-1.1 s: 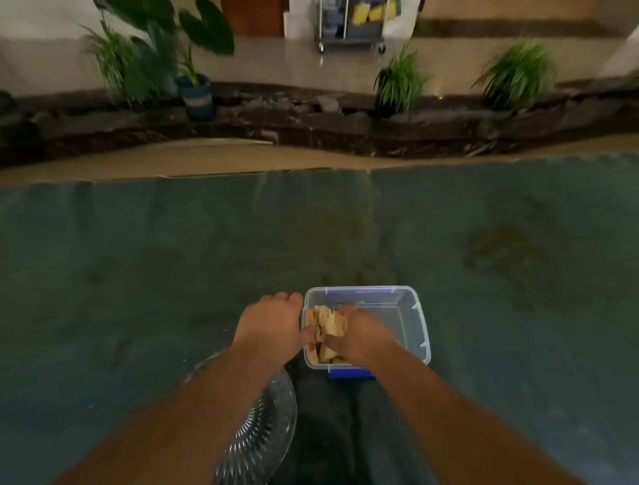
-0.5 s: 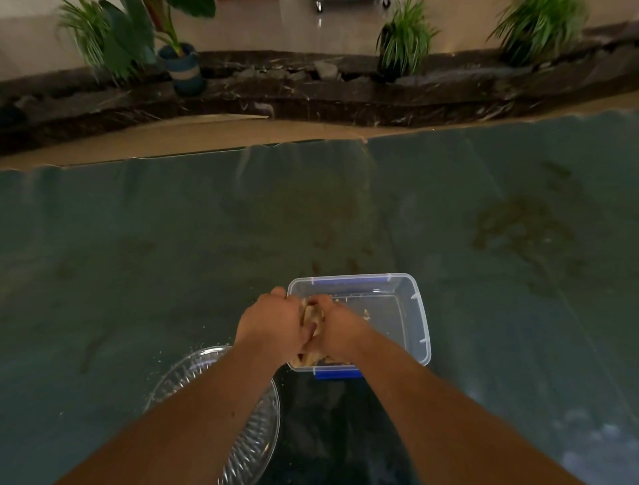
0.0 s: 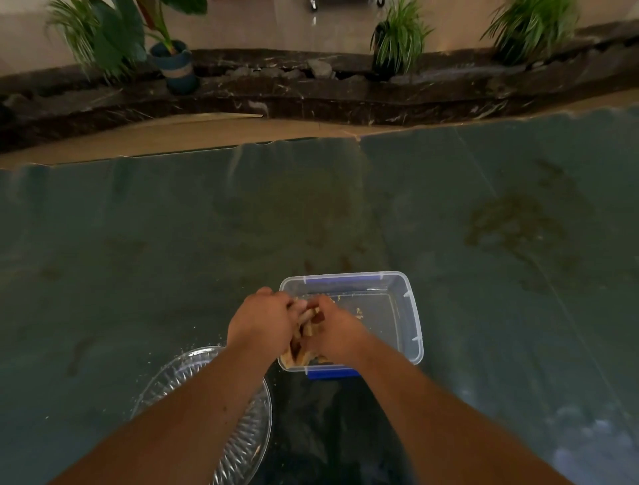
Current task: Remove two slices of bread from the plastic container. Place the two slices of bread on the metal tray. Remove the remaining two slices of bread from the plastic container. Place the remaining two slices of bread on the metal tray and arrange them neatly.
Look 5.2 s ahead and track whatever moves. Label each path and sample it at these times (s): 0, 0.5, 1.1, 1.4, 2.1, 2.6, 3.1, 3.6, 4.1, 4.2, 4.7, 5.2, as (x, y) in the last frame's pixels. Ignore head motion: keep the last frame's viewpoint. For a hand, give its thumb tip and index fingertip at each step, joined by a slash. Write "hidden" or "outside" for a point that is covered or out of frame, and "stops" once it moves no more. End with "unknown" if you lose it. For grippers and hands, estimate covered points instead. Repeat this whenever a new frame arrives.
slice of bread: hidden (295, 321) (257, 307) (179, 357) (158, 411) (162, 402) stops
slice of bread: hidden (312, 323) (301, 313) (240, 350) (215, 398) (224, 387) (229, 385) stops
slice of bread: hidden hidden (284, 336) (284, 336) (284, 336) (284, 336) (284, 336) (290, 339) (286, 336) (286, 333) (178, 372) (141, 459)
slice of bread: hidden hidden (310, 342) (310, 342) (310, 342) (310, 342) (310, 342) (317, 333) (313, 331) (314, 327) (222, 373) (212, 436)
left hand: (302, 299)/(291, 308) (298, 306)/(290, 307) (239, 295)/(234, 281) (145, 345)/(150, 332) (165, 449)/(171, 411) (175, 430)/(174, 407) (280, 323)/(261, 303) (291, 313)/(276, 311) (284, 309)/(276, 315) (278, 309)/(270, 314) (176, 352)/(161, 357) (118, 452)/(120, 447)
right hand: (296, 337)/(304, 304) (298, 324)/(306, 311) (303, 300)/(299, 286) (239, 335)/(231, 304) (198, 440)/(199, 404) (220, 414)/(210, 392) (326, 317)/(334, 306) (315, 321)/(324, 321) (315, 314)/(317, 309) (316, 311)/(319, 305) (223, 344)/(229, 336) (228, 418)/(237, 396)

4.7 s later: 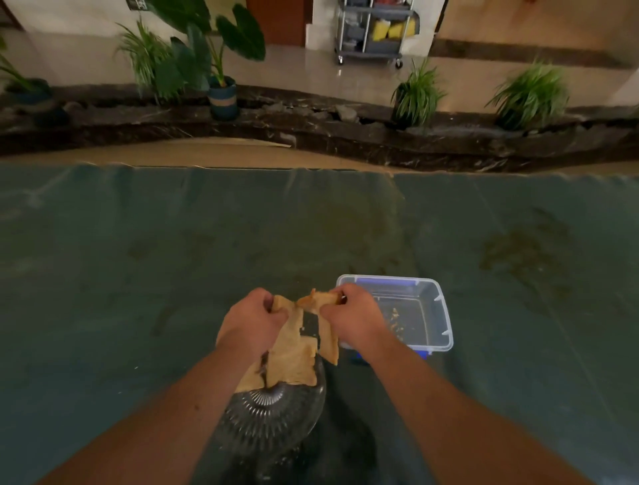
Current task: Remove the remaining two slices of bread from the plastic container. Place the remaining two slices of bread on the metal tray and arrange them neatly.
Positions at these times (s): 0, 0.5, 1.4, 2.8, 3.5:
slice of bread: (248, 374) (248, 374) (248, 374) (248, 374) (242, 349)
slice of bread: (294, 364) (294, 364) (294, 364) (294, 364) (288, 337)
slice of bread: (284, 324) (228, 401) (236, 406) (240, 417) (248, 398)
slice of bread: (324, 323) (288, 388) (286, 401) (281, 409) (277, 392)
left hand: (282, 309)/(272, 311) (214, 392)/(212, 389) (245, 389)/(242, 379) (255, 444)/(249, 401) (262, 388)/(250, 348)
right hand: (322, 305)/(326, 300) (301, 375)/(305, 361) (284, 375)/(280, 364) (278, 434)/(280, 398) (269, 385)/(278, 342)

